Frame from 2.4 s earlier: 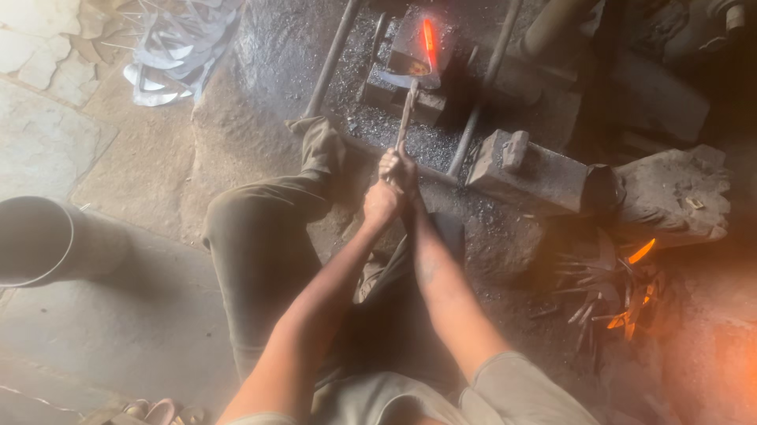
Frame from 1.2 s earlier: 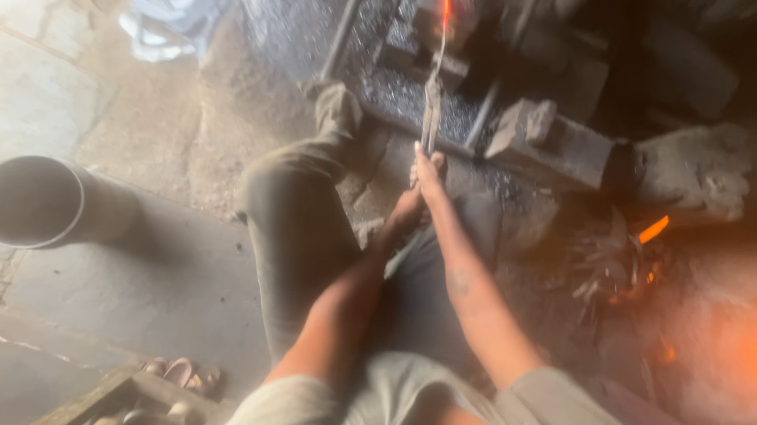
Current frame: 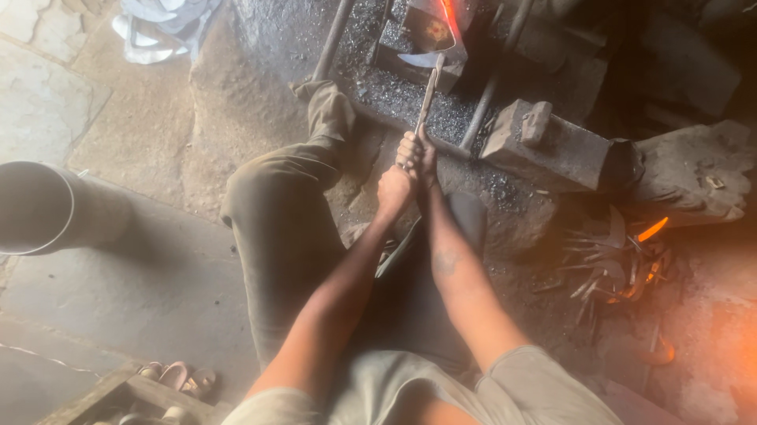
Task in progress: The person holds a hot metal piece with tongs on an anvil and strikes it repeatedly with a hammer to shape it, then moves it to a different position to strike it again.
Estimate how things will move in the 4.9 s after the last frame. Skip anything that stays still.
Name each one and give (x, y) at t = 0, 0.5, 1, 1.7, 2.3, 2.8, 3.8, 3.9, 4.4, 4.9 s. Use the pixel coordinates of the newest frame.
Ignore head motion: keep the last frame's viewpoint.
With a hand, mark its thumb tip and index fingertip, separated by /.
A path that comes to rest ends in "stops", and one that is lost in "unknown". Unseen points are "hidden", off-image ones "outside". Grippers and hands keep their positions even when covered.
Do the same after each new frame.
long metal tongs: (427, 104) (433, 108) (417, 98) (422, 111) (424, 109) (422, 110) (424, 109) (429, 105) (424, 106) (418, 119)
sickle blade with glowing tang: (455, 45) (458, 33) (453, 36) (450, 33) (457, 35) (453, 38) (454, 26) (458, 43) (453, 20) (446, 52)
left hand: (410, 170)/(404, 179) (429, 182)/(426, 195) (397, 163)/(390, 170) (409, 168)/(411, 194) (409, 167)/(411, 192) (414, 167)/(416, 184) (413, 163)/(418, 181) (414, 167)/(411, 175) (412, 162)/(416, 188) (411, 178)/(409, 187)
right hand: (422, 124)/(417, 141) (418, 127)/(419, 148) (411, 118)/(407, 135) (408, 131)/(409, 148) (411, 127)/(410, 144) (412, 127)/(412, 145) (412, 127)/(412, 144) (423, 121)/(416, 138) (409, 124)/(410, 141) (404, 128)/(406, 147)

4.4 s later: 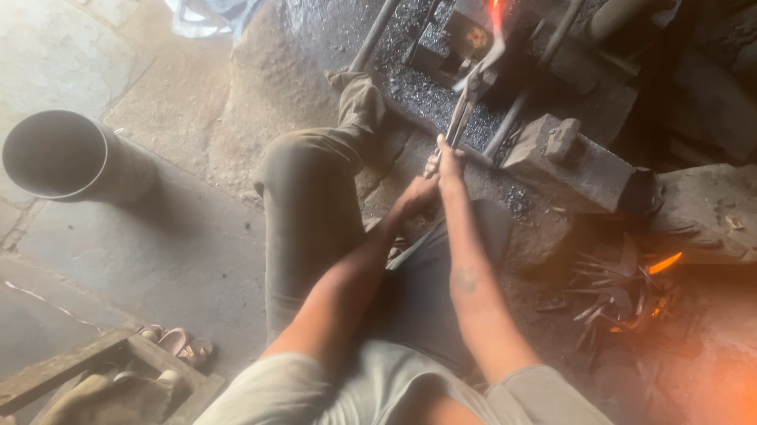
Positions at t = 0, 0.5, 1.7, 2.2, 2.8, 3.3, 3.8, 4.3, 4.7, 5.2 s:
sickle blade with glowing tang: (497, 44) (486, 72) (494, 71) (480, 53) (487, 61) (492, 57) (491, 71) (484, 49) (491, 61) (496, 47)
left hand: (439, 173)/(440, 199) (436, 188)/(433, 197) (432, 186)/(426, 191) (436, 182)/(436, 203) (433, 178)/(430, 183) (440, 182)/(442, 202) (432, 177)/(428, 184) (433, 174)/(434, 196) (433, 172)/(427, 187) (436, 170)/(437, 192)
right hand: (441, 136)/(440, 153) (437, 139)/(436, 157) (447, 143)/(443, 158) (433, 147)/(435, 162) (449, 134)/(443, 145) (443, 139)/(445, 156) (447, 140)/(434, 141) (435, 139)/(437, 152) (441, 130)/(430, 137) (437, 133)/(433, 144)

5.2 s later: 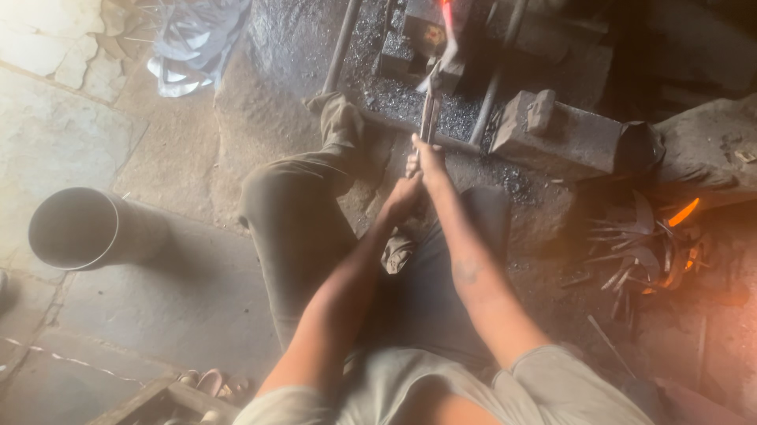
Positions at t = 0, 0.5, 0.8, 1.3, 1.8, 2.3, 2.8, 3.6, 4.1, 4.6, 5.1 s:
long metal tongs: (427, 120) (426, 130) (429, 121) (425, 137) (429, 137) (427, 141) (432, 124) (437, 135) (431, 118) (435, 137) (432, 131)
sickle blade with glowing tang: (451, 45) (449, 61) (453, 65) (434, 52) (451, 80) (439, 68) (453, 72) (453, 57) (454, 60) (444, 59) (452, 73)
left hand: (421, 172)/(426, 193) (420, 182)/(420, 197) (418, 185)/(413, 192) (426, 193)/(431, 198) (420, 196)/(415, 205) (428, 203)/(428, 194) (426, 184)/(421, 195) (430, 179)/(436, 202) (426, 183)/(422, 196) (428, 183)/(437, 201) (425, 189)/(422, 199)
right hand: (414, 137)/(413, 148) (414, 144)/(412, 155) (422, 142)/(413, 148) (413, 152)/(415, 164) (424, 154)/(424, 167) (412, 156)/(418, 166) (426, 148)/(416, 154) (419, 149)/(425, 161) (427, 143)/(422, 152) (419, 154)/(424, 166) (428, 150)/(420, 159)

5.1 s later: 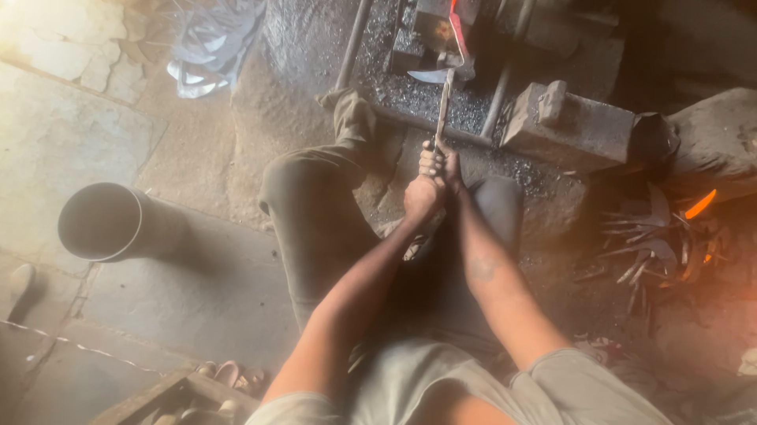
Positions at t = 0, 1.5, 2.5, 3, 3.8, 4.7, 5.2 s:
long metal tongs: (442, 116) (448, 123) (447, 66) (440, 65) (442, 73) (439, 116) (370, 68)
sickle blade with glowing tang: (462, 56) (452, 56) (457, 13) (443, 16) (429, 14) (428, 40) hidden
left hand: (436, 176)/(433, 186) (451, 170)/(454, 190) (443, 121)/(452, 142) (434, 108)/(446, 131) (440, 122)/(450, 143) (452, 188)/(456, 201) (477, 216)/(475, 219)
right hand: (438, 136)/(430, 145) (436, 141)/(438, 151) (443, 99)/(442, 106) (441, 95)/(442, 97) (442, 108)/(443, 110) (434, 153)/(432, 159) (371, 88)/(385, 94)

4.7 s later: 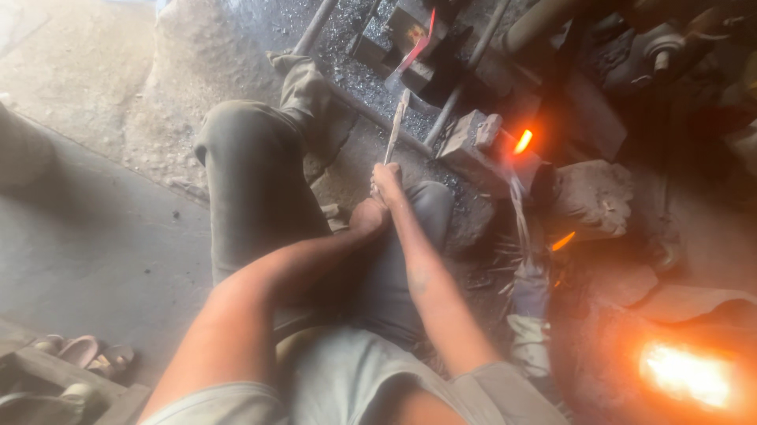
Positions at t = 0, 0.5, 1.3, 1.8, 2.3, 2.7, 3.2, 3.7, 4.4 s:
long metal tongs: (394, 137) (343, 66) (492, 216) (496, 246) (488, 235) (480, 239) (487, 148) (442, 102) (445, 92)
sickle blade with glowing tang: hidden (512, 174) (512, 174) (512, 174) (512, 174) (516, 186) (507, 88) (455, 43) (459, 37)
left hand: (389, 209)/(388, 222) (413, 245)/(409, 247) (404, 225)/(377, 230) (410, 225)/(406, 221) (405, 229)/(389, 227) (405, 237)/(389, 230) (461, 185)/(450, 204) (432, 137)/(433, 171) (443, 139)/(439, 159)
right hand: (378, 169)/(375, 176) (339, 86)/(349, 97) (484, 229)/(483, 228) (489, 254)/(485, 252) (474, 241)/(471, 247) (469, 237)/(464, 247) (463, 157)/(461, 171) (432, 112)/(429, 123) (437, 105)/(430, 114)

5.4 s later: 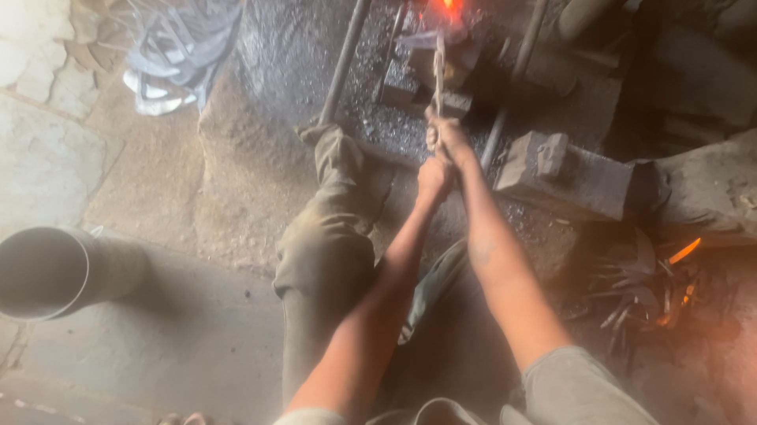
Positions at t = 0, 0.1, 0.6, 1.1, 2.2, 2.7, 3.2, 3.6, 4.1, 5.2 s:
long metal tongs: (439, 94) (439, 91) (440, 106) (442, 120) (439, 143) (434, 151) (434, 142) (426, 129) (432, 148) (433, 143)
sickle blade with glowing tang: (447, 29) (450, 29) (455, 33) (460, 47) (463, 72) (454, 65) (466, 64) (457, 64) (463, 62) (455, 52)
left hand: (442, 144)/(445, 172) (440, 140)/(448, 173) (449, 162)/(438, 180) (446, 173)/(437, 190) (434, 201)/(430, 209) (429, 202)/(437, 226) (424, 200)/(427, 220) (412, 192)/(405, 200) (425, 205)/(427, 226) (426, 199)/(433, 219)
right hand: (428, 110)/(431, 125) (441, 107)/(430, 125) (435, 126)/(439, 142) (441, 135)/(438, 154) (442, 155)/(435, 172) (427, 166)/(428, 186) (427, 161)/(424, 180) (425, 146)/(416, 160) (422, 165)/(422, 183) (419, 162)/(421, 180)

